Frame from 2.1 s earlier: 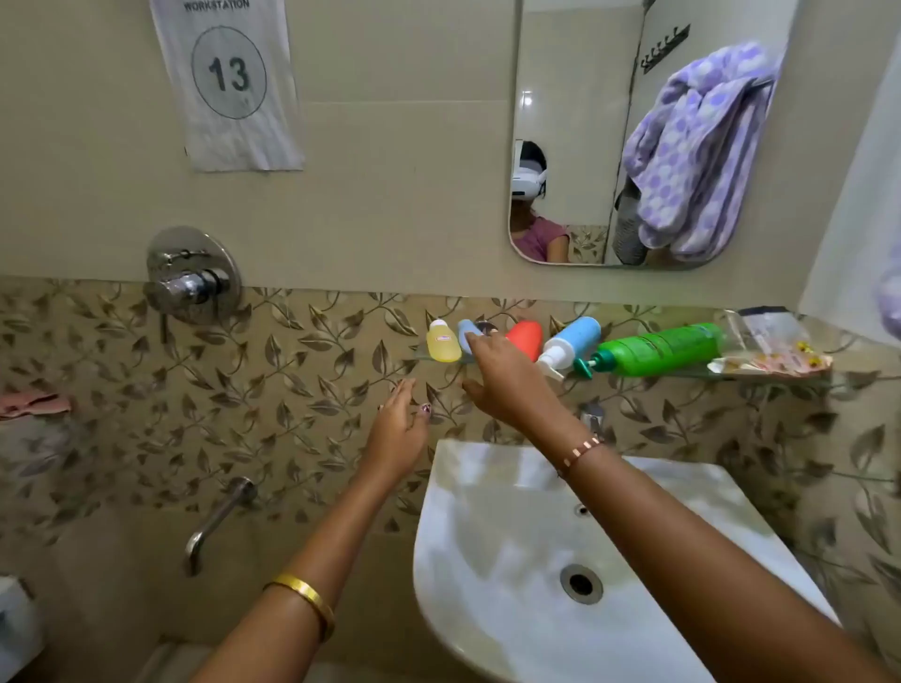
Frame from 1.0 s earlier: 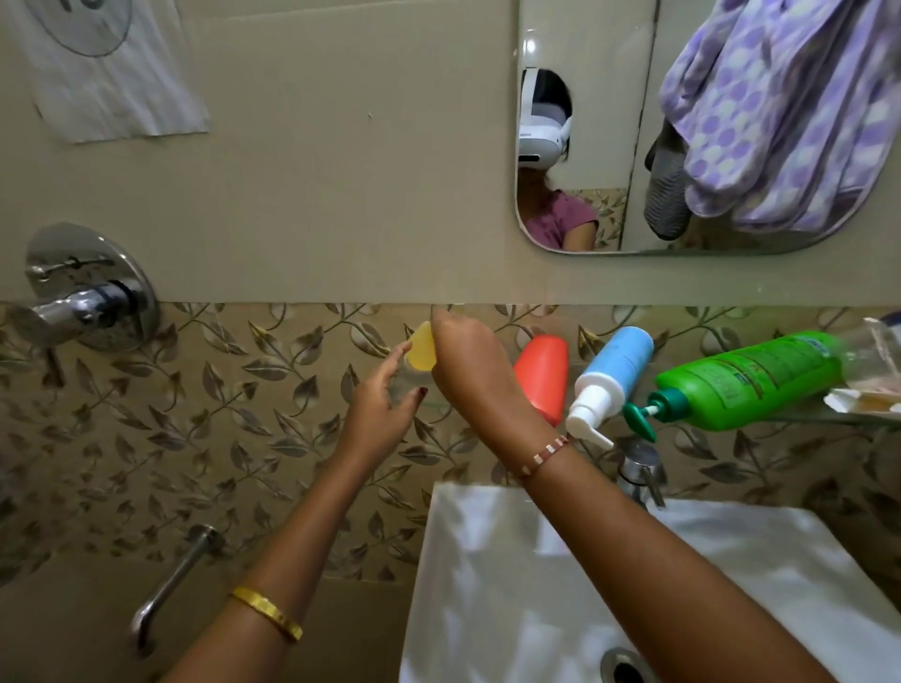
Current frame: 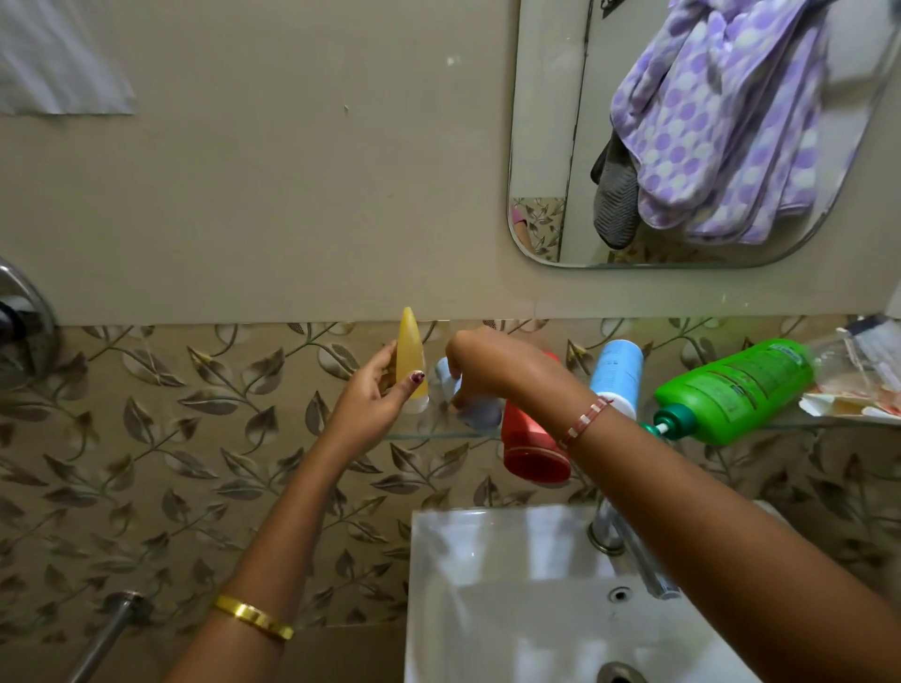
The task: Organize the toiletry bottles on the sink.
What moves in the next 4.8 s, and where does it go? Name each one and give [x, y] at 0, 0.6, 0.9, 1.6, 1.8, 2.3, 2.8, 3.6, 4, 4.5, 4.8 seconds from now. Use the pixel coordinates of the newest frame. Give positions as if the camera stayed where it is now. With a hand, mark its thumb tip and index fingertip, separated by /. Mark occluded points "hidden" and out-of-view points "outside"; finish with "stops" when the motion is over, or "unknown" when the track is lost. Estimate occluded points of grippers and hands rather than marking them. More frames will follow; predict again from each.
small grey-blue squeeze bottle: [452, 380] [450, 370] [477, 351] [474, 324] [486, 317] [486, 334] [463, 357] [461, 358] [466, 346] stops
red shampoo bottle: [535, 434] [535, 434] [535, 434] [535, 434] [535, 434] [535, 434] [535, 434] [535, 434] [535, 434] [531, 405] [531, 394]
left hand: [418, 370]/[400, 334] [414, 372]/[403, 335] [405, 365]/[378, 324] [472, 362]/[458, 317] [465, 358]/[491, 352] [396, 356]/[412, 341] [417, 374]/[391, 331] [401, 367]/[386, 321] [471, 414]/[483, 382] [479, 426]/[495, 402] [484, 409]/[500, 382]
right hand: [452, 403]/[456, 373] [450, 366]/[465, 359] [498, 333]/[492, 336] [482, 284]/[475, 283] [484, 315]/[472, 287] [481, 325]/[487, 311] [450, 350]/[464, 327] [442, 333]/[471, 316] [506, 376]/[517, 348] [539, 459]/[516, 412] [538, 427]/[515, 384]

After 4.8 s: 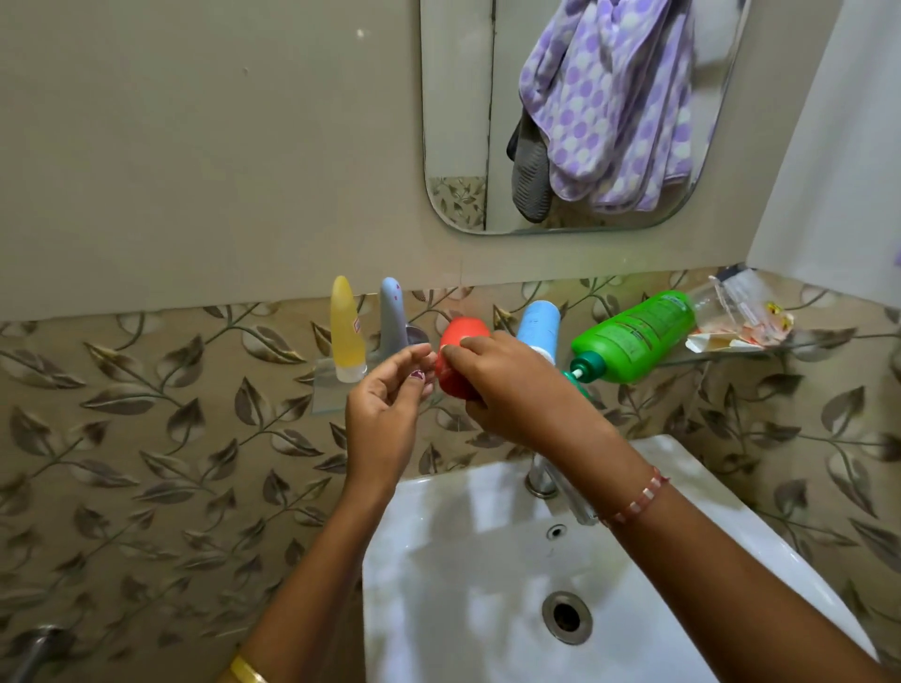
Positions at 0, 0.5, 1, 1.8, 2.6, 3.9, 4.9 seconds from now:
red shampoo bottle: [460, 352] [483, 286] [471, 292] [450, 280] stops
light blue bottle with white pump: [538, 332] [538, 332] [538, 332] [538, 332] [543, 326] [527, 290] [522, 288]
left hand: [418, 371]/[430, 343] [459, 304]/[452, 264] [463, 309]/[454, 284] [439, 312]/[428, 270] [487, 365]/[496, 336] [528, 340]/[497, 288] [532, 377]/[532, 341]
right hand: [469, 383]/[446, 346] [486, 250]/[480, 218] [473, 297]/[462, 253] [455, 284]/[455, 250] [515, 382]/[483, 358] [513, 304]/[522, 259] [589, 314]/[570, 292]

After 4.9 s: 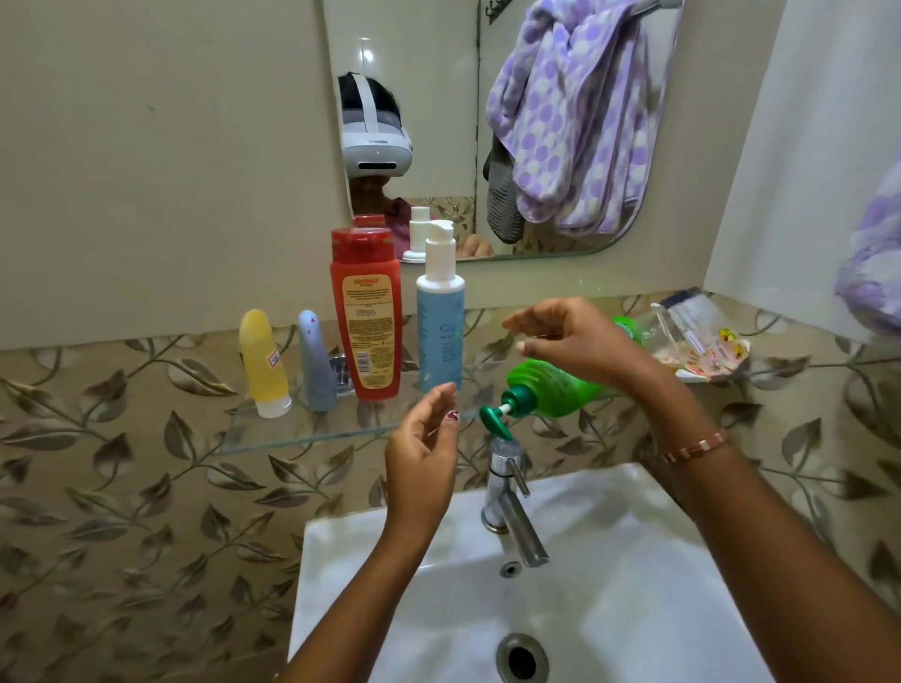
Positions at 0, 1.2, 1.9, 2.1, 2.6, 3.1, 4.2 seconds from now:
green Vatika pump bottle: [563, 380] [579, 343] [565, 284] [556, 288] [549, 285] [543, 286] [576, 252]
left hand: [452, 415]/[452, 377] [468, 368]/[487, 361] [536, 338]/[510, 298] [537, 342]/[516, 305] [532, 346]/[508, 306] [522, 357]/[500, 317] [591, 244]/[584, 190]
right hand: [515, 347]/[499, 324] [550, 354]/[522, 323] [553, 270]/[547, 217] [540, 287]/[537, 249] [530, 323]/[540, 286] [526, 339]/[537, 300] [617, 209]/[636, 167]

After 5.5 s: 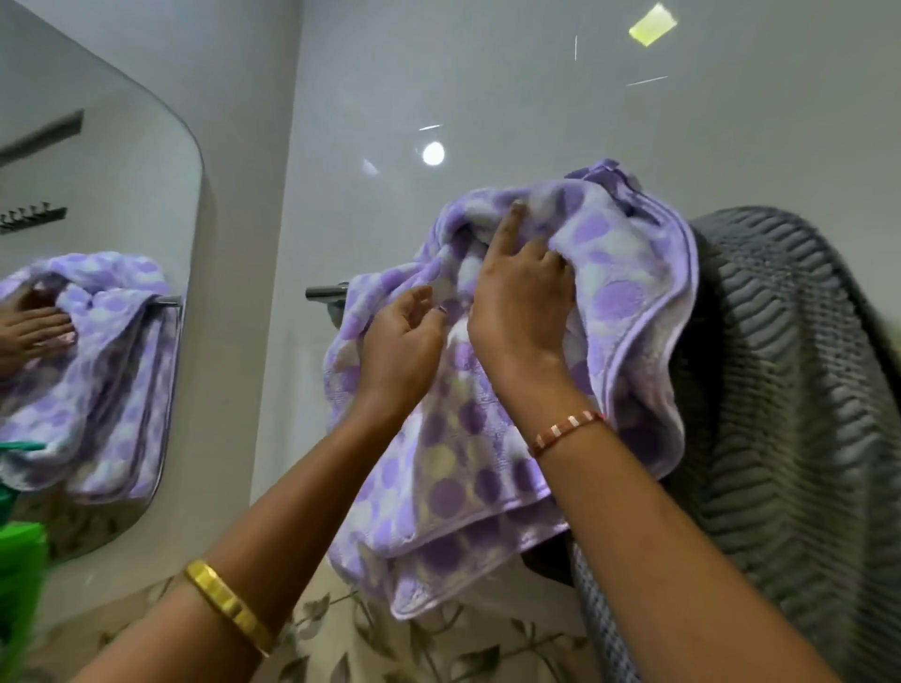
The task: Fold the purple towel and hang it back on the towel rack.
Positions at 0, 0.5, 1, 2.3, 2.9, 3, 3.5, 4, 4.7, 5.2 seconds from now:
purple polka-dot towel: [507, 387] [516, 381] [516, 405] [453, 463] [442, 489] [448, 502] outside outside outside outside
left hand: [434, 310]/[448, 288] [433, 267]/[433, 304] [440, 312]/[422, 314] [433, 365]/[439, 354] [362, 395]/[411, 404] [350, 405]/[417, 413] [436, 674]/[467, 631] outside outside outside
right hand: [503, 262]/[532, 194] [478, 325]/[478, 322] [411, 422]/[400, 428] [466, 360]/[514, 349] [474, 435]/[488, 410] [481, 479]/[494, 452] outside outside outside unknown

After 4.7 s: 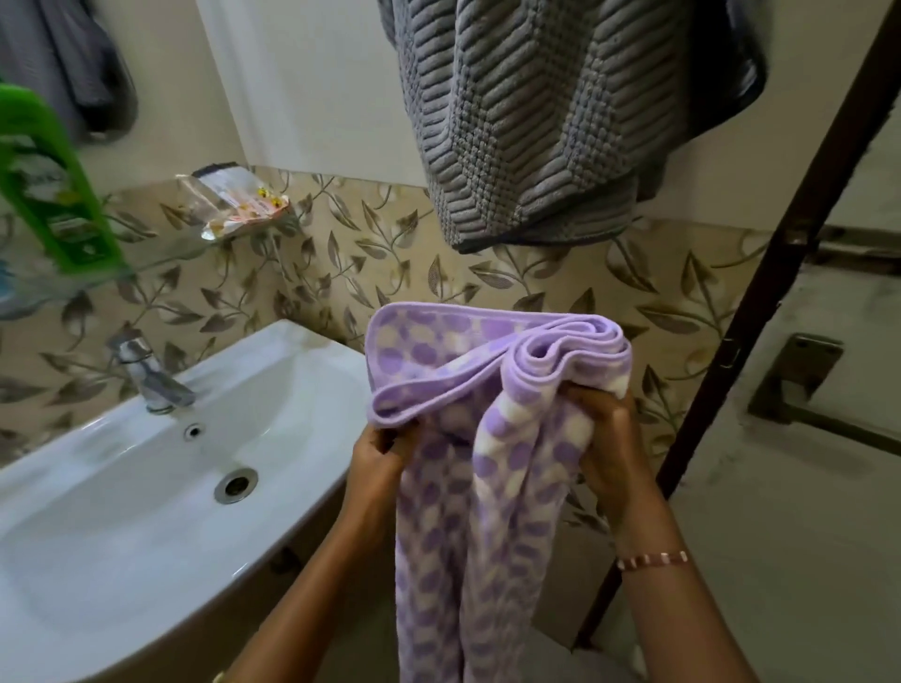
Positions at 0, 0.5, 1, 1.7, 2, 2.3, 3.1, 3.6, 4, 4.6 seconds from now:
purple polka-dot towel: [486, 444] [493, 467] [468, 466] [415, 485] [434, 487] [471, 520] [432, 491] [429, 495] [435, 483] [433, 488]
left hand: [426, 415]/[424, 403] [408, 395]/[424, 385] [412, 350]/[423, 347] [439, 309]/[459, 297] [369, 296]/[384, 295] [447, 364]/[471, 353] [388, 321]/[410, 288] [373, 324]/[389, 336] [405, 332]/[431, 326] [371, 323]/[386, 339]

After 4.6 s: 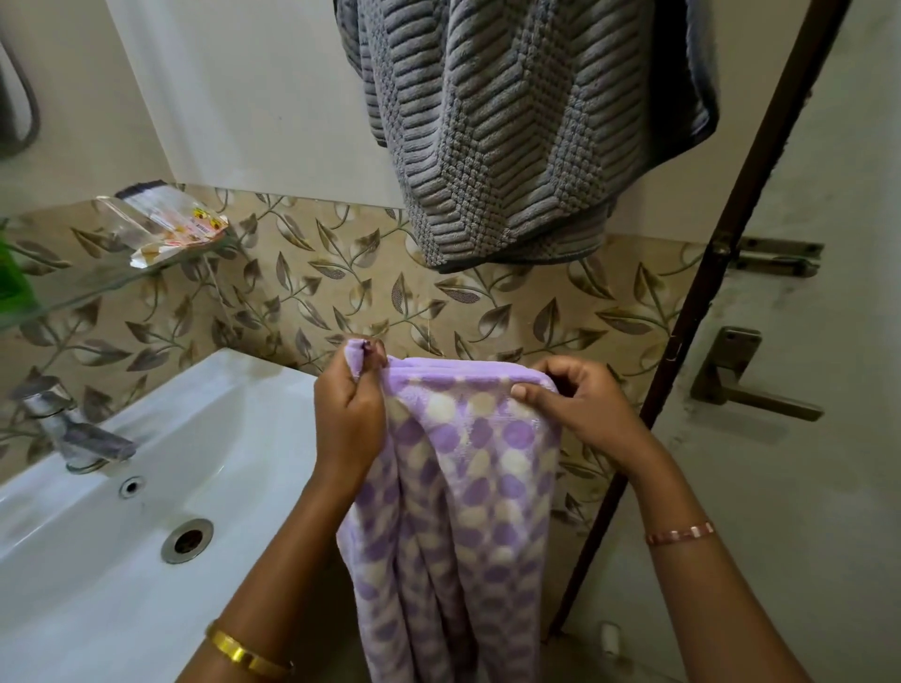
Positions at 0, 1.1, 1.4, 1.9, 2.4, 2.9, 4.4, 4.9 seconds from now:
purple polka-dot towel: [453, 507] [461, 524] [457, 526] [446, 488] [428, 451] [478, 401] [431, 422] [359, 383]
left hand: [370, 349]/[389, 364] [450, 391]/[463, 390] [477, 424]/[470, 403] [403, 345]/[422, 335] [306, 304]/[313, 296] [321, 314]/[361, 302] [398, 316]/[398, 282] [298, 246]/[282, 207]
right hand: [508, 386]/[514, 392] [460, 386]/[462, 395] [475, 400]/[446, 392] [475, 415]/[461, 407] [562, 367]/[574, 361] [625, 264]/[587, 274] [476, 290]/[486, 262] [384, 288]/[406, 254]

